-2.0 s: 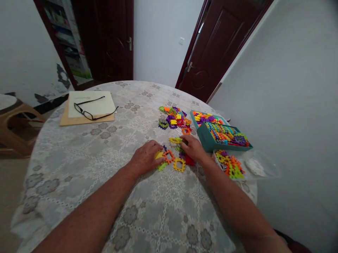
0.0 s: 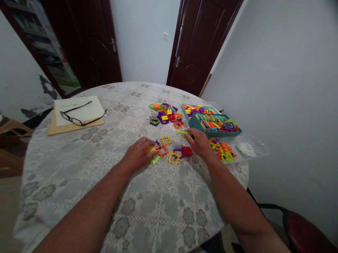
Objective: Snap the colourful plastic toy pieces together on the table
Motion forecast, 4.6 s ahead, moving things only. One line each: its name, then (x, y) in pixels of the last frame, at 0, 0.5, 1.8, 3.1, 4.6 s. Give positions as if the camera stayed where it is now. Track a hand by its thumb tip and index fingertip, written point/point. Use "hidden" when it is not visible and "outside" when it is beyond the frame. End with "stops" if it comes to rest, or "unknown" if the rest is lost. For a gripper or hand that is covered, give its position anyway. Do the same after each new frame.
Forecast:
lime green flat pieces: (183, 133) (222, 141) (222, 147) stops
yellow toothed plate: (152, 150) (152, 152) (157, 145) (165, 145) (168, 151)
red toothed plate: (186, 151) (186, 151) hidden (171, 141) (174, 148)
purple toothed plate: (178, 152) (178, 152) (165, 143) hidden (166, 146)
yellow square frame: (174, 158) (174, 158) (164, 139) hidden hidden
orange square frame: (162, 150) (162, 150) (160, 135) stops
purple square frame: (157, 143) (157, 143) (153, 136) (150, 136) (150, 136)
left hand: (156, 151)/(155, 147) (154, 165)/(160, 147) (153, 150)/(158, 140) (163, 149)/(165, 143) (163, 152)/(166, 142)
right hand: (186, 135)/(183, 133) (224, 144)/(223, 142) (166, 147)/(167, 137) (172, 144)/(169, 133) (180, 149)/(178, 151)

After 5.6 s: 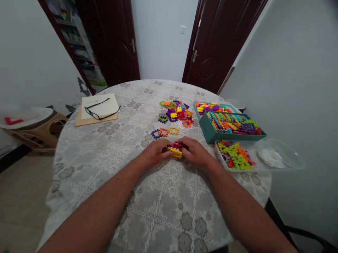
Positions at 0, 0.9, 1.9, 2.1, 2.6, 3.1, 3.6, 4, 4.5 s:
yellow toothed plate: (175, 153) (173, 146) (240, 124) stops
purple square frame: (156, 134) (156, 134) (156, 134) (157, 134) (161, 140) (165, 142) (166, 144) (167, 142) (159, 140)
lime green square plate: hidden hidden (163, 141) (163, 141) (169, 146) (172, 148) (173, 148) (170, 147) (164, 142)
left hand: (171, 153)/(174, 148) (171, 150)/(173, 140) (156, 138)/(157, 132) (156, 141)/(158, 134) (160, 144)/(165, 137) (164, 147)/(166, 142) (164, 150)/(172, 140) (164, 149)/(172, 136) (160, 142)/(164, 140)
right hand: (182, 150)/(174, 145) (174, 151)/(172, 146) (249, 120)/(248, 116) (218, 127)/(215, 124) (166, 150)/(169, 143) (173, 147)/(172, 145) (174, 145)/(172, 143) (172, 148)/(169, 139) (174, 143)/(170, 135)

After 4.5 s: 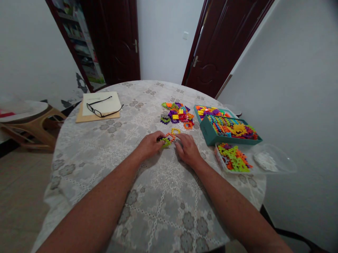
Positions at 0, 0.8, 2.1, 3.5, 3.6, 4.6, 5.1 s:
yellow square frame: (175, 131) (175, 131) (177, 139) (179, 136) (186, 133) hidden hidden
orange square frame: (171, 137) (176, 140) (175, 142) (179, 137) (186, 134) hidden hidden
purple square frame: (162, 140) (168, 142) (169, 142) (179, 139) (186, 135) hidden hidden
lime green square plate: (166, 142) (170, 144) (170, 145) (178, 141) (185, 137) (236, 130) (236, 130)
left hand: (163, 142)/(167, 140) (165, 146)/(169, 143) (166, 146)/(171, 142) (169, 145)/(172, 135) (169, 145)/(171, 135) (168, 147)/(170, 143) (167, 141)/(169, 136)
right hand: (176, 144)/(173, 136) (180, 141)/(178, 143) (180, 138)/(179, 141) (181, 142)/(179, 138) (187, 138)/(186, 134) (211, 138)/(209, 137) (174, 158)/(173, 153)

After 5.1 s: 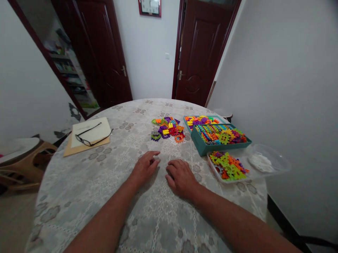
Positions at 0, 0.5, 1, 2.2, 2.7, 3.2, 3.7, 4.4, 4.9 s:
heap of colourful toy pieces: (168, 129) (168, 129) (168, 132) (170, 158) (178, 155) (178, 155) (177, 157) (171, 159) (165, 160)
purple triangle piece: hidden hidden hidden (184, 135) (184, 135) (184, 138) (183, 142) hidden hidden
yellow tube connector: hidden hidden (169, 127) (171, 156) (169, 159) stops
left hand: (158, 160)/(160, 154) (161, 124)/(158, 115) (173, 117)/(168, 114) (173, 146)/(168, 143) (184, 128)/(180, 121) unknown
right hand: (167, 177)/(166, 172) (169, 175)/(167, 171) (168, 177)/(166, 171) (172, 170)/(170, 172) (169, 174)/(168, 175) (169, 174)/(168, 175) (168, 173)/(168, 175) (181, 161)/(180, 158) (179, 158)/(178, 152)

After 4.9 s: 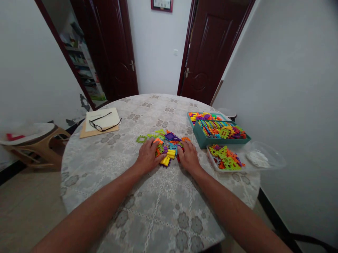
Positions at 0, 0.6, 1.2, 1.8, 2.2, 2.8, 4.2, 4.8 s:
heap of colourful toy pieces: (167, 147) (160, 143) (166, 147) (165, 145) (166, 141) stops
purple tube connectors: hidden hidden hidden hidden hidden (151, 153) (158, 163) (162, 157)
left hand: (164, 154)/(159, 142) (164, 155)/(162, 143) (164, 167)/(160, 143) (160, 163)/(154, 140) (164, 159)/(159, 138) (153, 156)/(156, 144) (157, 160)/(160, 159) (161, 155)/(163, 157)
right hand: (180, 147)/(179, 142) (163, 144)/(163, 141) (185, 143)/(182, 140) (177, 149)/(180, 140) (174, 142)/(176, 138) (183, 148)/(180, 143) (161, 169)/(160, 159) (167, 165)/(162, 158)

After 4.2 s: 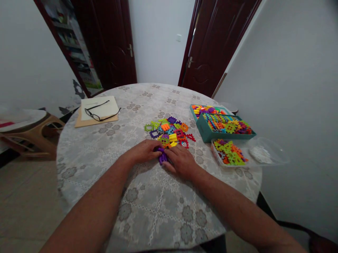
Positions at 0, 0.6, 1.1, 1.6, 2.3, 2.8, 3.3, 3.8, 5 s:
purple tube connectors: (162, 156) (168, 151) (176, 147) (184, 144) (189, 135) (202, 107) (200, 109) hidden hidden
yellow tube connector: (173, 144) (173, 144) (173, 144) (173, 146) (183, 133) hidden hidden hidden hidden
yellow tube connector: (173, 138) (173, 138) (173, 138) (173, 138) (173, 138) (173, 138) (173, 138) (160, 137) (152, 127)
left hand: (160, 153)/(163, 153) (165, 148)/(167, 150) (169, 149)/(173, 147) (166, 155)/(169, 148) (163, 154)/(166, 148) (161, 155)/(166, 147) (160, 149)/(160, 149) (158, 146)/(162, 133) (157, 146)/(161, 142)
right hand: (164, 162)/(163, 153) (171, 158)/(166, 151) (177, 148)/(178, 141) (178, 146)/(179, 142) (183, 134)/(182, 132) (203, 99)/(206, 100) unknown

